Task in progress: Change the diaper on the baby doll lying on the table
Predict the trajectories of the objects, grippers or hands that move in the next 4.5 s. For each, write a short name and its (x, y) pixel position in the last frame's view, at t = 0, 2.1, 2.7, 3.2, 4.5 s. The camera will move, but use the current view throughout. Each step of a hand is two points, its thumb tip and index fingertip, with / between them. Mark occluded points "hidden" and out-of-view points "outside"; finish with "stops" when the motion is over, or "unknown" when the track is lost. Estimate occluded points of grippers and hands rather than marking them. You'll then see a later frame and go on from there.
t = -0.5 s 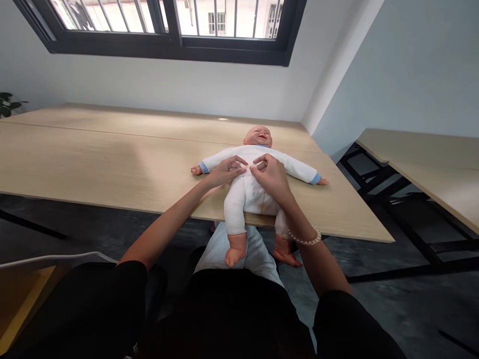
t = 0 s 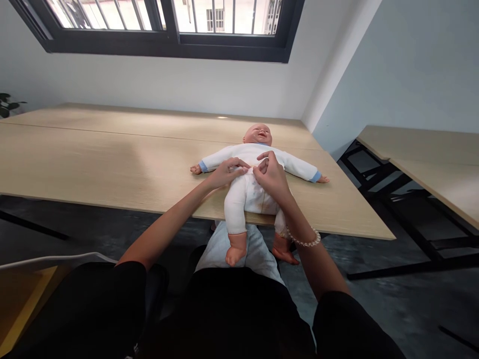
left hand: (249, 170)/(249, 172) (255, 179)/(267, 176) (249, 204)/(246, 198) (246, 199)/(246, 202) (242, 209)/(246, 187)
right hand: (256, 171)/(259, 163) (345, 320)/(308, 335) (277, 197)/(279, 191) (276, 203)/(277, 205) (273, 207)/(285, 187)

